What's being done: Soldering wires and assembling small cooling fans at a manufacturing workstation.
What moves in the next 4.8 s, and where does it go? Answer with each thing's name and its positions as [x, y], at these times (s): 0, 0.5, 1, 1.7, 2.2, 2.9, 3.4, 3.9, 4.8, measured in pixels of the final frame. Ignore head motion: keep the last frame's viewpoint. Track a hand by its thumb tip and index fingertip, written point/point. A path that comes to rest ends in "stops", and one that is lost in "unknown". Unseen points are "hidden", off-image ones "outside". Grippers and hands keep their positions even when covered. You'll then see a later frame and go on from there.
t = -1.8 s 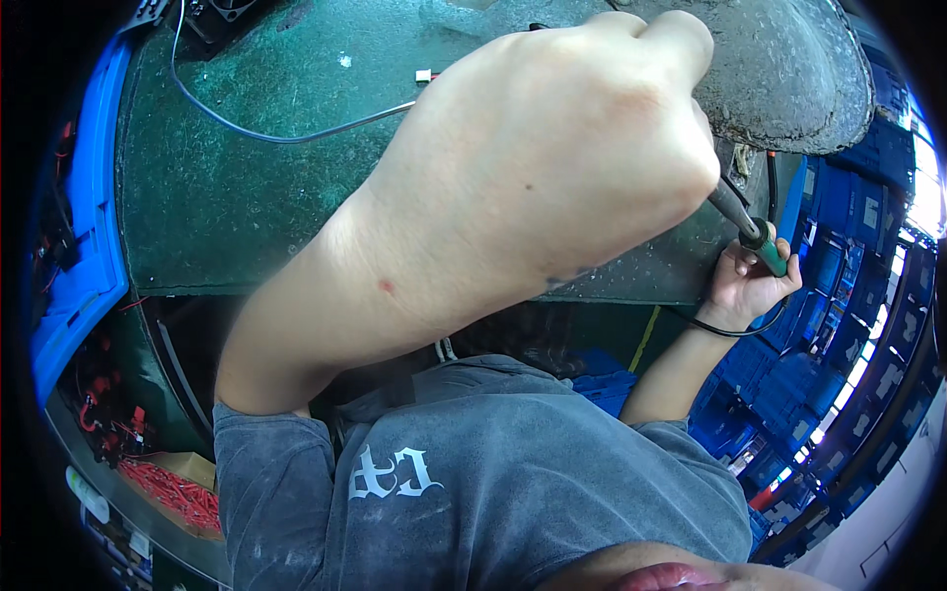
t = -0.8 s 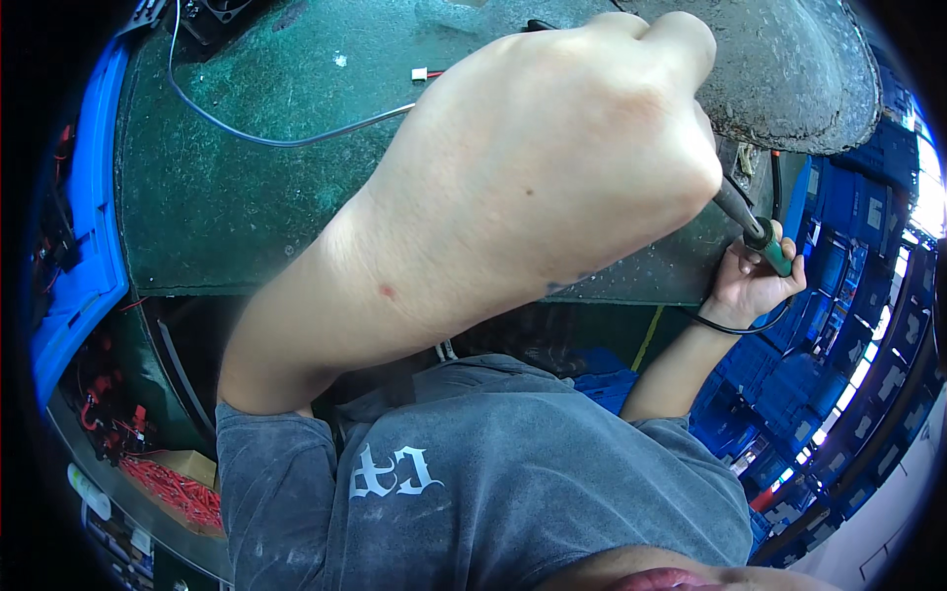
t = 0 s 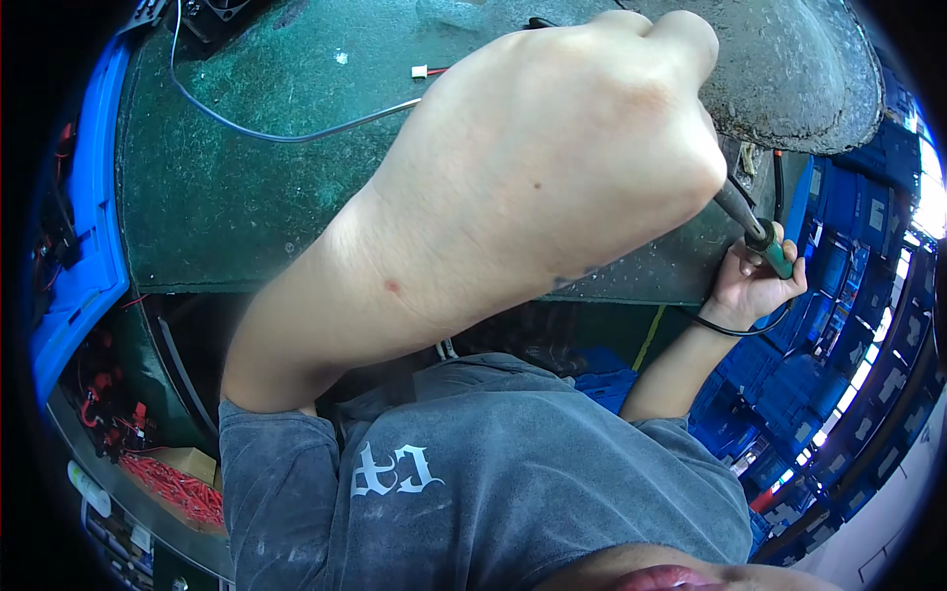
green-handled soldering iron: [755, 229] [754, 228] [753, 226] [745, 219] [711, 198] [722, 201] [730, 210] [739, 219] [709, 244]
silver solder wire: [274, 137] [277, 139] [270, 139] [263, 151] outside outside [718, 39] [691, 21] [340, 91]
black dual-fan assembly: hidden hidden hidden hidden [541, 125] [516, 111] [496, 103] [484, 114] [450, 221]
left hand: [556, 53]/[598, 22] [569, 64]/[612, 32] [544, 71]/[586, 33] [560, 89]/[610, 53] [618, 143]/[683, 118] [642, 163]/[690, 150] [621, 159]/[669, 135] [620, 161]/[657, 139] [499, 220]/[514, 117]

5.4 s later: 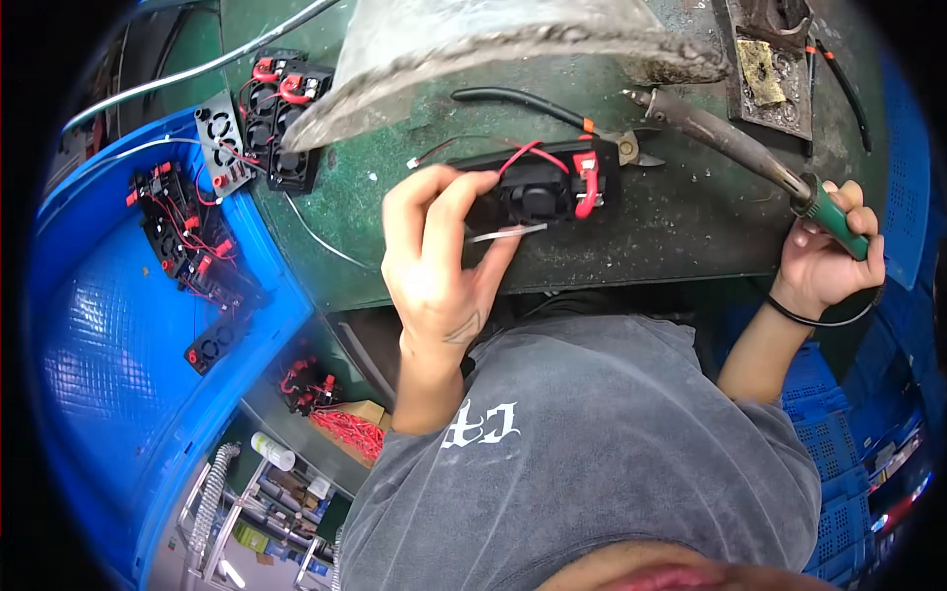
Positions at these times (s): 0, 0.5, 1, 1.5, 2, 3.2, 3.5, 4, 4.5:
green-handled soldering iron: [769, 168] [786, 150] [789, 145] [791, 150] [782, 139] [775, 145] [775, 146] [777, 141] [796, 139]
silver solder wire: [318, 239] [257, 260] [247, 296] [333, 328] [279, 290] [174, 138] [173, 138] [191, 243] [289, 324]
black dual-fan assembly: [533, 186] [452, 249] [424, 319] [315, 261] [315, 153] [320, 162] stops
black dual-fan assembly: [223, 143] [223, 143] [223, 143] [223, 143] [223, 143] [226, 138] [223, 139] [193, 260] [415, 261]
left hand: [511, 226]/[483, 179] [411, 289]/[406, 232] [370, 369]/[368, 269] [350, 283]/[291, 274] [344, 164]/[289, 166] [215, 143]/[200, 164] [222, 156]/[205, 169] [214, 287]/[203, 300] [394, 300]/[383, 336]
right hand: [882, 245]/[856, 222] [882, 231]/[860, 202] [878, 223]/[855, 198] [878, 224]/[858, 199] [880, 220]/[856, 195] [881, 221]/[857, 201] [878, 214]/[855, 196] [880, 215]/[855, 197] [885, 216]/[863, 192]

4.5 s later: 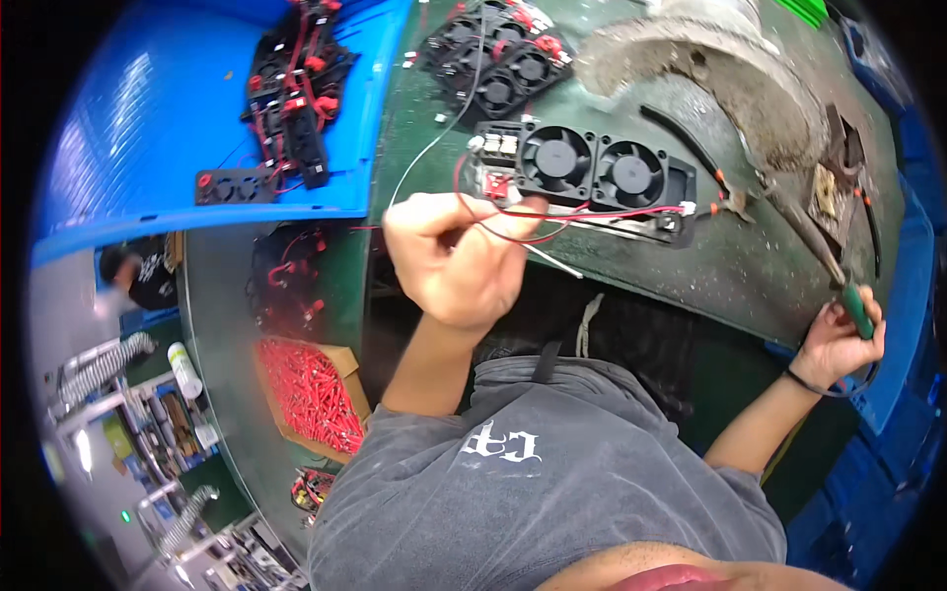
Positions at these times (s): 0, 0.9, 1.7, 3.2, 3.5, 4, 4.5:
silver solder wire: [422, 152] [407, 144] [452, 175] [468, 169] [488, 129] [472, 195] [470, 202]
black dual-fan assembly: [584, 177] [608, 169] [622, 179] [660, 176] stops
left hand: [536, 203]/[523, 216] [490, 176]/[495, 147] [590, 202]/[588, 170] [612, 133]/[626, 116] [589, 165]/[593, 132] [636, 192]/[650, 175] [653, 198]/[664, 186]
right hand: [881, 323]/[868, 301] [882, 330]/[871, 312] [885, 331]/[871, 315] [883, 330]/[872, 310] [884, 330]/[868, 308] [909, 341]/[879, 312] [913, 347]/[885, 312]

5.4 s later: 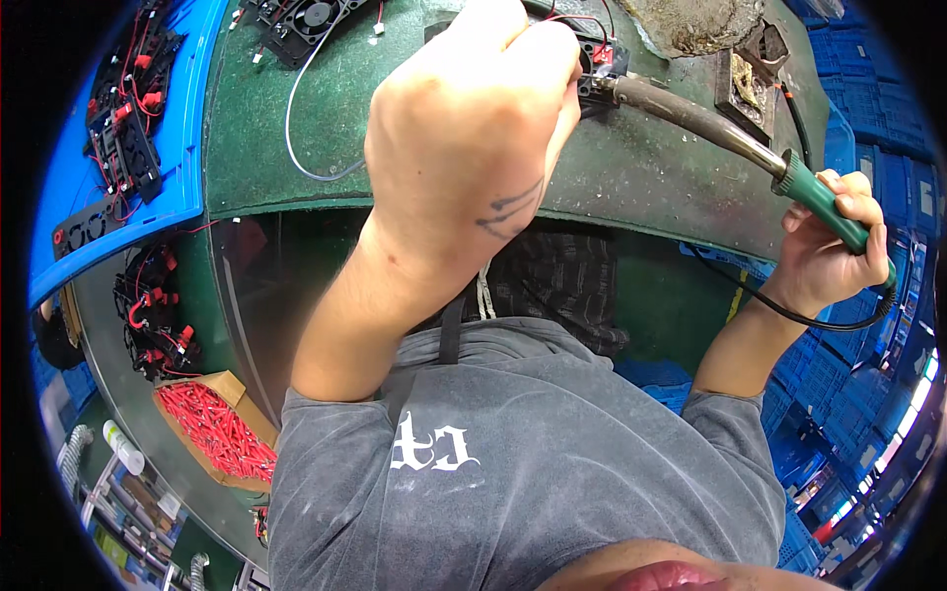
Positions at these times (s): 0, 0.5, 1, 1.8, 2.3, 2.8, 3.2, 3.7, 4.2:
silver solder wire: [290, 148] [296, 150] [300, 146] [303, 141] [312, 141] [313, 140] [318, 139] [319, 137] [282, 149]
left hand: [555, 77]/[568, 68] [578, 79]/[575, 71] [576, 79]/[572, 76] [540, 46]/[576, 6] [565, 53]/[599, 20] [556, 61]/[588, 33] [559, 66]/[589, 41] [562, 78]/[592, 54] [453, 142]/[464, 121]

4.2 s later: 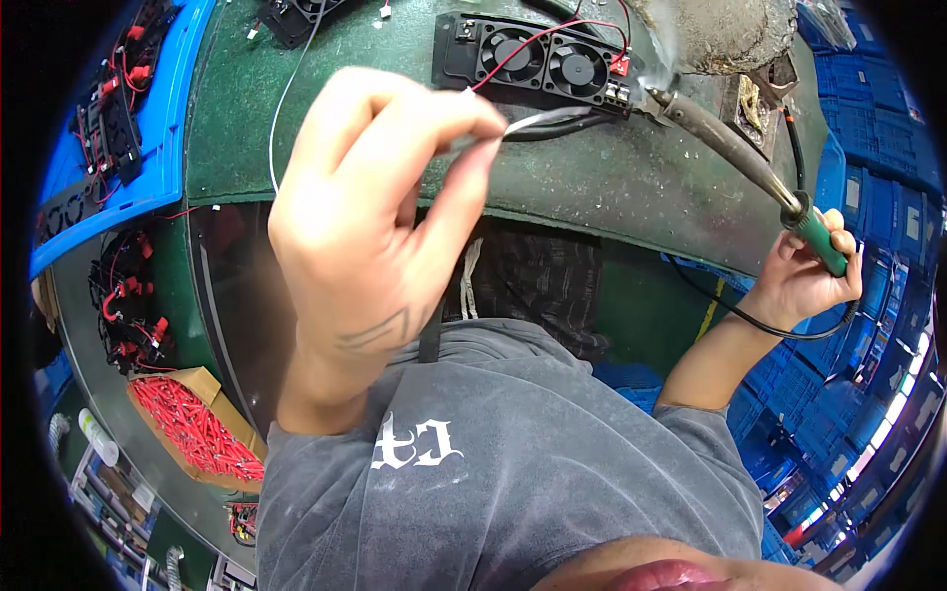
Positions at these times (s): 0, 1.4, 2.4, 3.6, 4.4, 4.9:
green-handled soldering iron: [764, 176] [742, 165] [758, 163] [751, 190] stops
silver solder wire: [274, 133] [231, 146] stops
short red wire: hidden hidden [153, 354] [607, 74] [608, 78] hidden
left hand: [464, 141]/[481, 120] [200, 270]/[196, 257] [135, 382]/[122, 358] [579, 75]/[587, 48] [587, 80]/[595, 57] [593, 84]/[599, 65]
right hand: [859, 261]/[839, 239] [807, 238]/[799, 222] [807, 218]/[796, 203] [866, 290]/[834, 255] [865, 297]/[835, 263] [867, 298]/[833, 262]

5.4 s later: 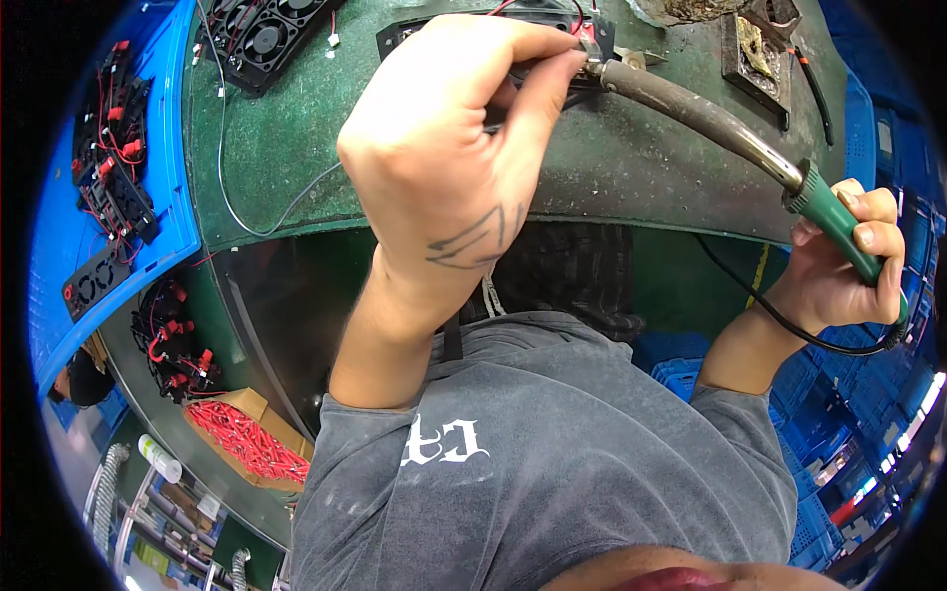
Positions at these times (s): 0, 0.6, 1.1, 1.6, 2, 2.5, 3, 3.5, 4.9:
green-handled soldering iron: [767, 157] [764, 160] [765, 162] [749, 152] [751, 162] [773, 143] [760, 135] stops
black dual-fan assembly: [540, 22] [540, 22] [540, 22] [540, 22] [540, 22] [540, 22] [540, 22] [540, 22] [519, 54]
short red wire: hidden hidden [573, 57] [580, 64] [581, 61] [574, 59] [590, 46] [592, 27] [575, 38]
left hand: [588, 65]/[585, 40] [590, 63]/[591, 39] [566, 65]/[561, 42] [565, 76]/[562, 52] [561, 71]/[562, 48] [557, 63]/[558, 34] [609, 33]/[596, 17] [588, 36]/[574, 14] [521, 87]/[585, 10]
right hand: [902, 275]/[864, 235] [893, 264]/[857, 228] [881, 258]/[854, 226] [878, 248]/[846, 216] [884, 273]/[852, 237] [881, 257]/[862, 227] [849, 228]/[834, 195] stops

